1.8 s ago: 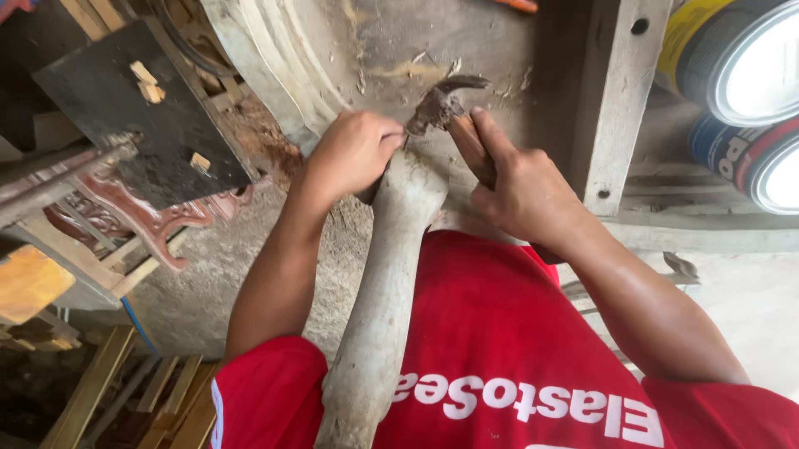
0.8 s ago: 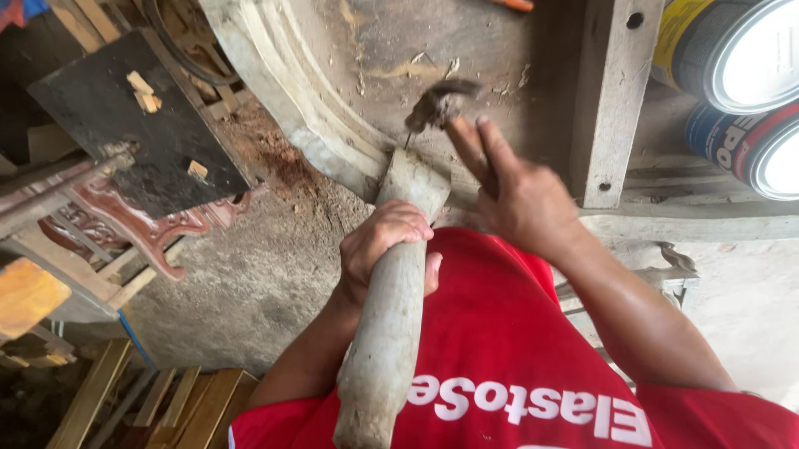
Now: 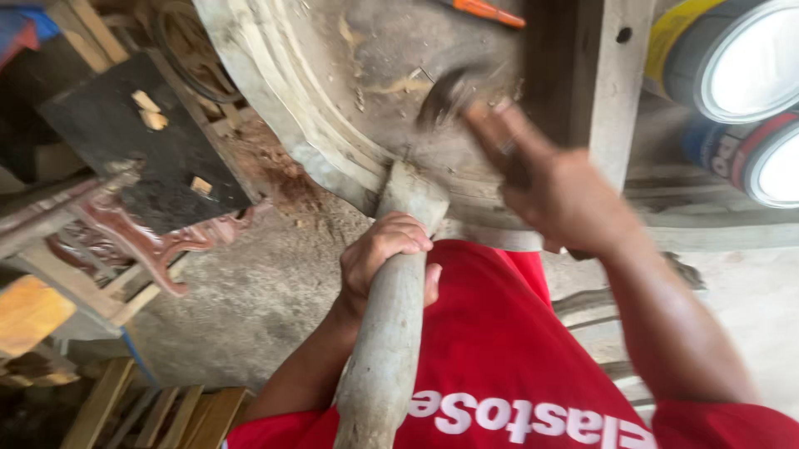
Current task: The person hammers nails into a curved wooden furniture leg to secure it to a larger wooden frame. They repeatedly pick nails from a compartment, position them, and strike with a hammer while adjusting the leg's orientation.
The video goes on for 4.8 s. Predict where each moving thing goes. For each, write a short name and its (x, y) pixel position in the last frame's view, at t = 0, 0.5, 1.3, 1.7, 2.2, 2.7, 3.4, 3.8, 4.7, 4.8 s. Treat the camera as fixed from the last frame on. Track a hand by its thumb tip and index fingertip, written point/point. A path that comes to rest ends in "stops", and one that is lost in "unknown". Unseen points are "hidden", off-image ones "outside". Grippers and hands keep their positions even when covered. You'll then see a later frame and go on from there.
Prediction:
claw hammer with wooden handle: (487, 130) (615, 82) (460, 151) (474, 120) (524, 106) (478, 149) (507, 168) stops
orange-handled pincers: (481, 9) (481, 9) (481, 9) (481, 9) (481, 9) (481, 9) (481, 9) (353, 27) (316, 190) (314, 197)
left hand: (442, 260)/(414, 245) (441, 267)/(415, 251) (442, 268)/(416, 252) (438, 257)/(414, 242) (437, 260)/(411, 245) (447, 268)/(419, 251) (452, 281)/(397, 262) (444, 299)/(391, 300) (422, 295)/(392, 282) (419, 296)/(392, 283)
right hand: (507, 183)/(501, 85) (538, 137)/(576, 40) (498, 201)/(491, 130) (498, 173)/(494, 102) (496, 181)/(513, 98) (499, 187)/(487, 91) (485, 86)/(493, 37) (496, 36)/(496, 26) (470, 130)/(421, 120) (463, 138)/(416, 119)

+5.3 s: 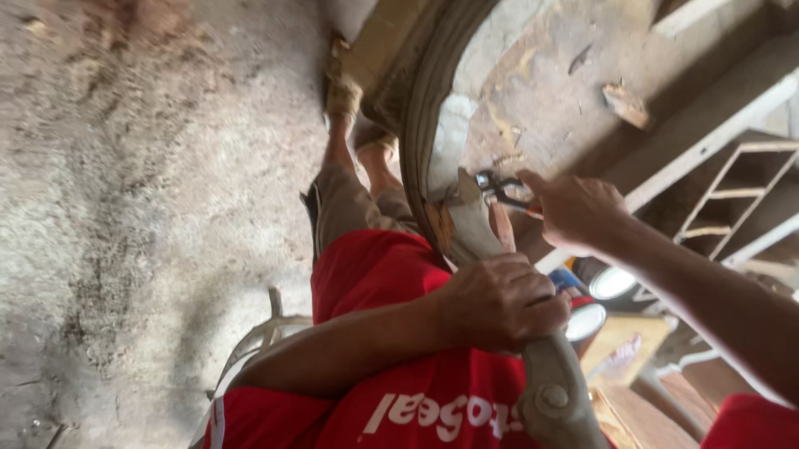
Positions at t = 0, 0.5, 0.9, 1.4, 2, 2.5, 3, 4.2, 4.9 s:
orange-handled pincers: (507, 193) (504, 211) (501, 207) (504, 204) (528, 197) (538, 191) (540, 208) (507, 211) (509, 207)
left hand: (572, 329)/(558, 312) (560, 314)/(555, 298) (563, 321)/(556, 303) (557, 325)/(562, 305) (577, 304)/(570, 301) (568, 317)/(560, 301) (571, 332)/(613, 287) (567, 303)/(558, 293) (548, 312)/(547, 295)
right hand: (541, 216)/(518, 176) (523, 225)/(507, 173) (559, 234)/(523, 191) (547, 238)/(530, 193) (567, 209)/(548, 175) (564, 202)/(556, 181) (572, 244)/(570, 223) (530, 237)/(543, 227) (533, 228)/(537, 205)

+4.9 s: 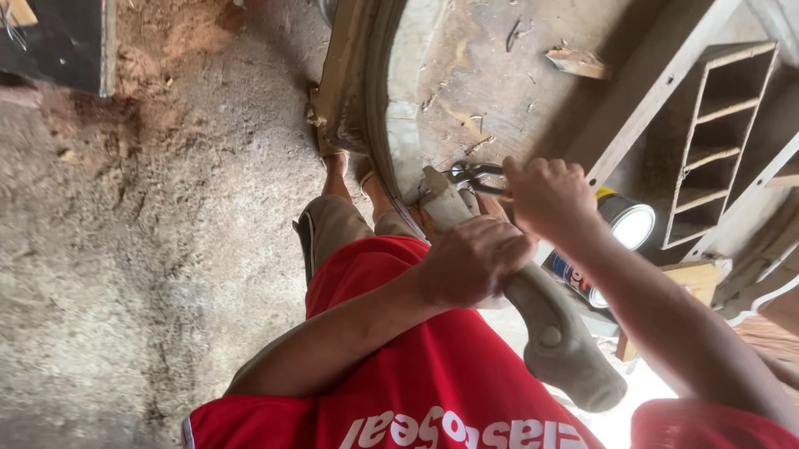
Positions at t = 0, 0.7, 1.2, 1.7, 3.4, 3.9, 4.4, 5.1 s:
orange-handled pincers: (484, 178) (548, 107) (602, 124) stops
small metal nail: hidden hidden hidden hidden hidden hidden (549, 122) (464, 167)
left hand: (533, 263)/(525, 246) (513, 306)/(542, 263) (489, 184)/(473, 178) (464, 190)/(443, 187) (463, 181)/(448, 177) (461, 183)/(448, 179) (529, 134)/(531, 118) (465, 157)/(462, 156)
right hand: (516, 192)/(514, 169) (530, 141)/(555, 113) outside outside unknown

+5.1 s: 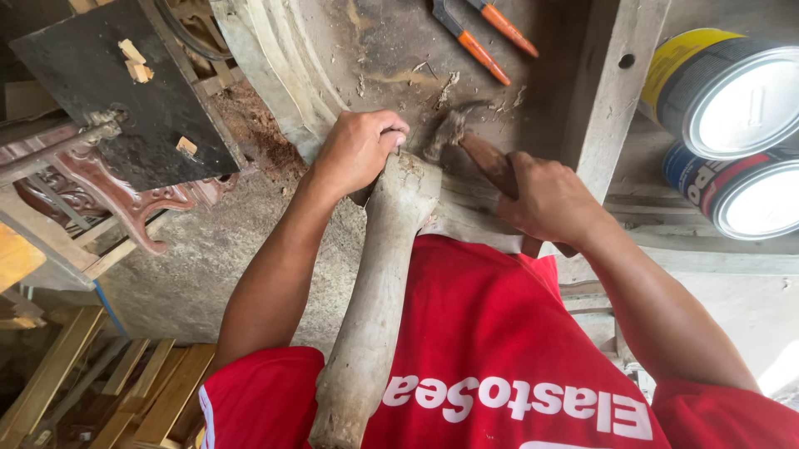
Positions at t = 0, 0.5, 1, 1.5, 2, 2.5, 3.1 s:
claw hammer with wooden handle: (489, 162) (481, 151) (487, 139) (486, 149) (448, 161) (565, 126) (455, 157)
left hand: (401, 135)/(403, 131) (403, 140)/(401, 138) (388, 145)/(397, 87) (429, 324)/(390, 281) (420, 293)/(389, 281) (422, 299)/(394, 282) (424, 292)/(394, 277)
right hand: (508, 201)/(517, 166) (495, 199)/(508, 147) (487, 193)/(505, 118) (482, 194)/(504, 117) (479, 195)/(488, 112) (493, 180)/(523, 92) (482, 210)/(490, 138)

